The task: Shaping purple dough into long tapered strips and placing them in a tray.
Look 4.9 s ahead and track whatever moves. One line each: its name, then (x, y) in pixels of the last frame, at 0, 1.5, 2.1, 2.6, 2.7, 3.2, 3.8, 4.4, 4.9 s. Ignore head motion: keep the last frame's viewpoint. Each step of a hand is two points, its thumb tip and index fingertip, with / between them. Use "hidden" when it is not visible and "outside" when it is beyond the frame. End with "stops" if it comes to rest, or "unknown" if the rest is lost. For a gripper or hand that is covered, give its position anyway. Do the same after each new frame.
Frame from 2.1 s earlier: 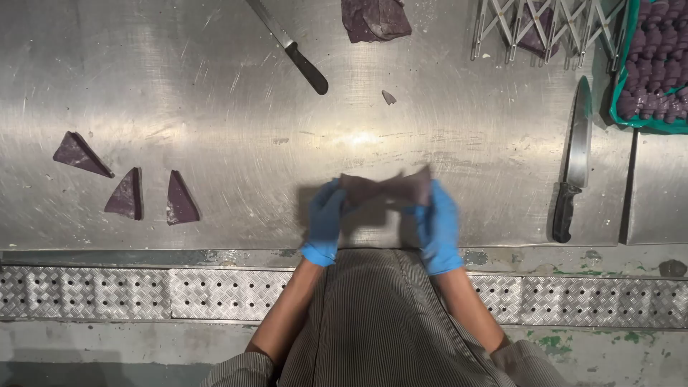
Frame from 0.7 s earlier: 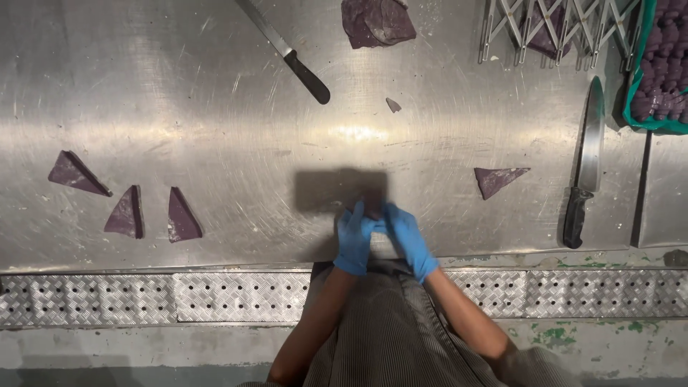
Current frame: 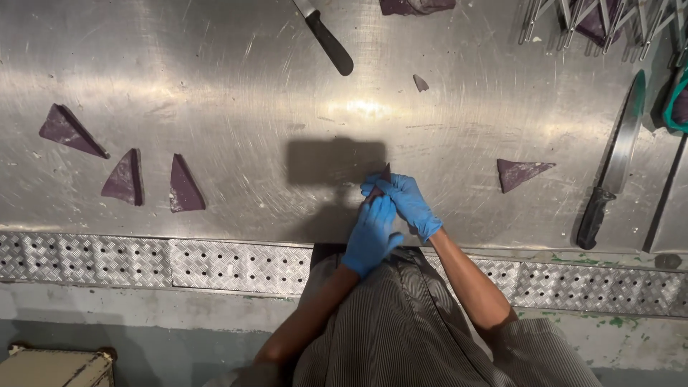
purple dough triangle: (378, 187) (379, 180) (380, 185) (379, 185) (378, 183) (378, 182) (378, 180) (379, 176) (382, 159)
left hand: (403, 239)/(392, 204) (356, 210)/(364, 204) (370, 204)/(371, 196) (369, 213)/(363, 214) (372, 213)/(368, 207) (370, 213)/(372, 206) (372, 204)/(372, 194) (376, 192)/(374, 176) (383, 168)/(383, 151)
right hand: (379, 183)/(369, 182) (392, 216)/(391, 204) (391, 216)/(389, 208) (381, 217)/(389, 209) (380, 215)/(389, 209) (382, 210)/(382, 202) (381, 202)/(380, 191) (382, 192)/(384, 177) (384, 179)/(394, 149)

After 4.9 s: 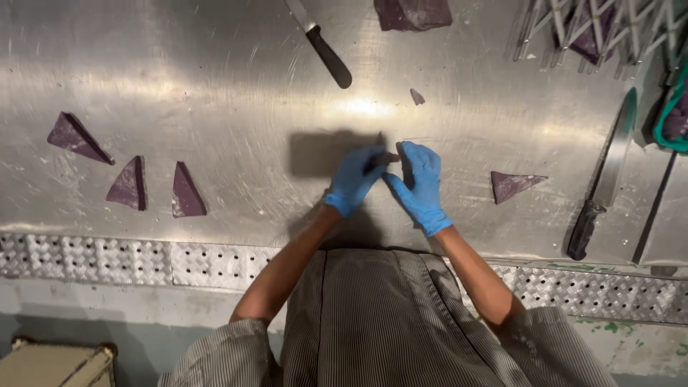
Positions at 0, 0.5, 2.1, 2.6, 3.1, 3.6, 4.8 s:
purple dough triangle: (384, 158) (387, 161) (653, 129) outside hidden hidden hidden
purple dough triangle: (513, 185) (513, 185) (513, 185) (513, 185) (513, 185) (483, 183) (377, 146)
left hand: (384, 167)/(385, 150) (385, 175)/(391, 169) (654, 104)/(632, 70) (583, 104)/(575, 92) (476, 172)/(470, 153) (481, 204)/(473, 196) (402, 216)/(385, 181)
right hand: (385, 178)/(396, 148) (394, 175)/(400, 142) (656, 137)/(655, 140) outside outside (486, 208)/(468, 210) (376, 109)/(371, 114)

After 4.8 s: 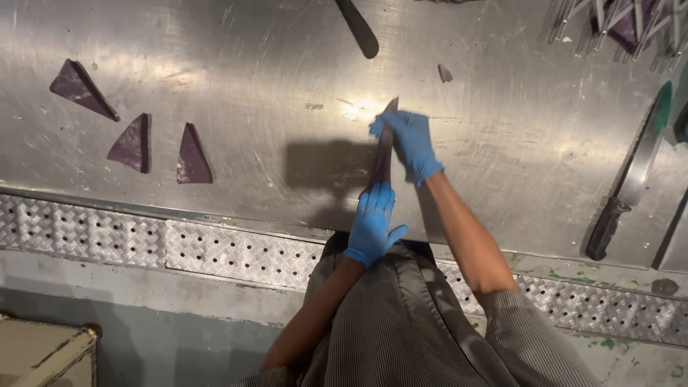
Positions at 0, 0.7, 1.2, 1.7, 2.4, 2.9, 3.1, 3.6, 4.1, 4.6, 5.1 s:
left hand: (406, 231)/(390, 193) (405, 232)/(392, 191) (356, 203)/(371, 193) (375, 188)/(371, 178) (372, 199)/(367, 192) (377, 191)/(375, 180) (375, 201)/(376, 190) (376, 194)/(379, 179) (379, 189)/(383, 173) (385, 181)/(390, 159) (387, 158)/(393, 153)
right hand: (384, 117)/(378, 121) (398, 65)/(395, 63) (402, 208)/(396, 197) (387, 195)/(389, 187) (382, 202)/(389, 194) (384, 202)/(388, 192) (386, 200)/(387, 192) (386, 194)/(388, 181) (386, 189)/(389, 171) (387, 181)/(391, 163) (401, 168)/(407, 131)

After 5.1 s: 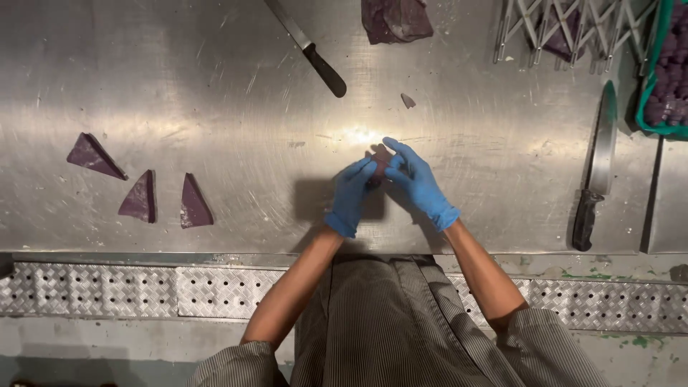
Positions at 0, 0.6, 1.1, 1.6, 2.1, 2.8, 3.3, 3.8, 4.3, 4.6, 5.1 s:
purple dough triangle: (378, 163) (411, 180) (484, 165) (569, 125) (670, 1) hidden hidden hidden hidden hidden hidden
purple dough triangle: (193, 205) (193, 205) (193, 205) (193, 205) (193, 205) (193, 205) (250, 220) (293, 230) (351, 212) (334, 213) (329, 222)
purple dough triangle: hidden hidden hidden hidden hidden hidden (253, 221) (286, 233) (386, 197) (484, 180) (452, 189)
left hand: (373, 165)/(378, 160) (408, 191)/(418, 172) (485, 182)/(494, 161) (561, 123)/(554, 94) (529, 103)/(513, 80) (317, 215)/(308, 202) (265, 233)/(253, 229) (319, 237)/(315, 216) (343, 214)/(346, 204) (327, 215)/(330, 208) (334, 235)/(333, 226)
right hand: (387, 173)/(388, 139) (421, 185)/(425, 149) (495, 176)/(505, 142) (583, 133)/(568, 106) (662, 4)/(667, 16) outside (432, 184)/(435, 174) (324, 236)/(323, 218) (416, 188)/(409, 189) (485, 178)/(486, 174) (342, 200)/(333, 203)

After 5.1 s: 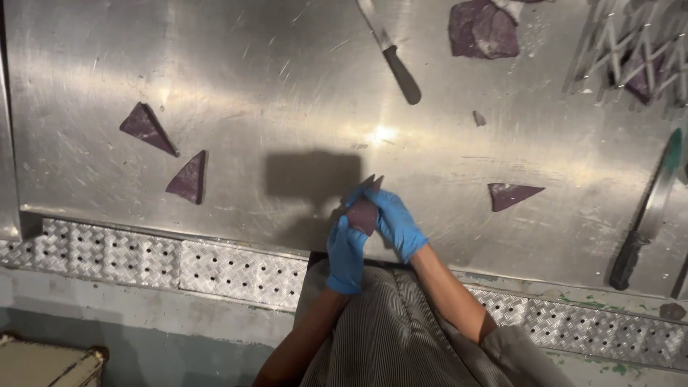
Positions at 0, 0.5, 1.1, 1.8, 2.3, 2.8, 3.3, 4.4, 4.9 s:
purple dough triangle: (363, 213) (368, 200) (372, 172) (370, 179) (376, 186) (373, 189) (367, 190) (366, 183) (368, 182)
left hand: (357, 227)/(356, 217) (395, 254)/(384, 220) (401, 251)/(388, 215) (403, 249)/(391, 210) (358, 219)/(365, 210) (368, 210)/(369, 192) (359, 224)/(361, 213) (366, 213)/(362, 206) (366, 209)/(365, 196)
right hand: (371, 191)/(359, 192) (370, 195)/(362, 191) (369, 107)/(361, 112) (371, 77)/(364, 79) (397, 223)/(391, 212) (383, 214)/(385, 205) (382, 223)/(382, 211) (373, 218)/(374, 208) (375, 207)/(375, 195)

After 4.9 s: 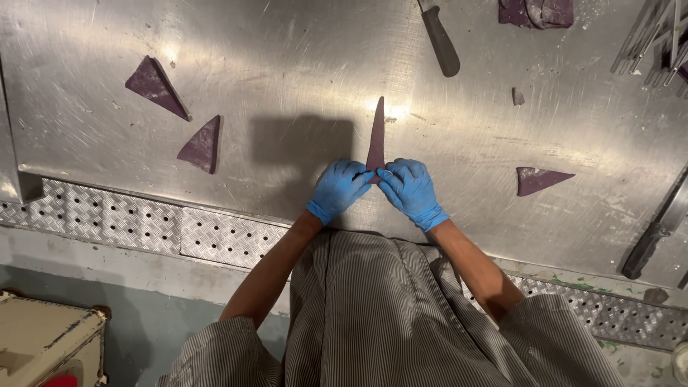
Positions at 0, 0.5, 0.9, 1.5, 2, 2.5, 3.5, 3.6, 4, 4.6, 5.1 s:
purple dough triangle: (376, 154) (378, 148) (379, 133) (408, 134) (580, 155) outside outside outside outside outside outside
purple dough triangle: (539, 180) (539, 180) (539, 180) (539, 180) (539, 180) (539, 180) (539, 180) (539, 180) (539, 180) (617, 117) (639, 118)
left hand: (371, 186)/(370, 172) (375, 177)/(375, 159) (381, 166)/(385, 139) (393, 142)/(401, 130) (518, 157)/(536, 129) outside outside outside (459, 122)/(448, 116) (502, 141)/(501, 121) (528, 151)/(531, 131)
right hand: (380, 184)/(381, 171) (379, 179)/(382, 161) (380, 166)/(385, 147) (405, 151)/(416, 103) (544, 162)/(581, 113) outside outside outside outside outside (530, 167)/(519, 153)

